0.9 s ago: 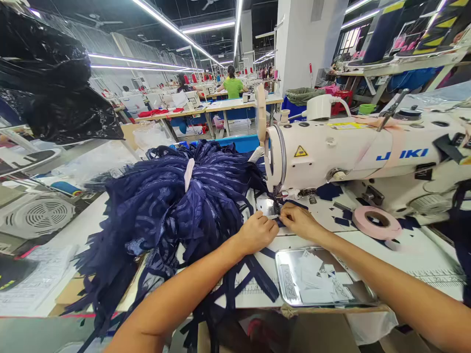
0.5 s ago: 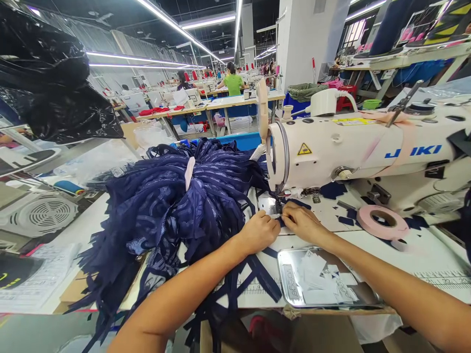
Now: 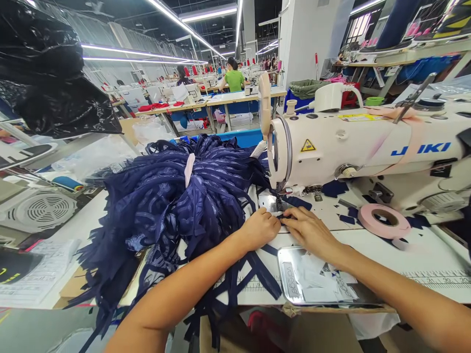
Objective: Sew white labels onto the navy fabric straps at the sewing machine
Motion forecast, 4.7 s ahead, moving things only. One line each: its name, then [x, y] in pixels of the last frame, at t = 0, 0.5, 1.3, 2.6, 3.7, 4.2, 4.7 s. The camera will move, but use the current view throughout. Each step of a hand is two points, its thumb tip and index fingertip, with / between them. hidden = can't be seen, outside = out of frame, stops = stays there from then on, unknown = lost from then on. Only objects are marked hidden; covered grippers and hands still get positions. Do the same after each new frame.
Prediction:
navy fabric strap: [282, 219] [282, 214] [282, 204] [280, 203] stops
left hand: [276, 225]/[273, 227] [279, 229]/[278, 229] [283, 216]/[283, 218] [267, 213]/[276, 209] [270, 218]/[281, 211] [270, 219]/[279, 210] [267, 212]/[277, 203]
right hand: [288, 225]/[281, 225] [297, 218]/[282, 218] [297, 207]/[283, 206] [289, 217]/[281, 211] [292, 215]/[283, 213] [291, 214]/[282, 211] [290, 212]/[282, 204]

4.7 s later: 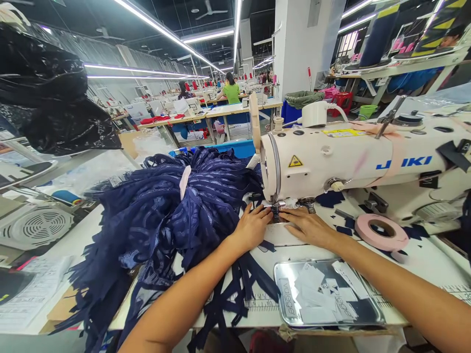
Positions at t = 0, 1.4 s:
left hand: [264, 224]/[274, 215] [267, 213]/[269, 209]
right hand: [287, 224]/[279, 216] [294, 226]/[290, 231]

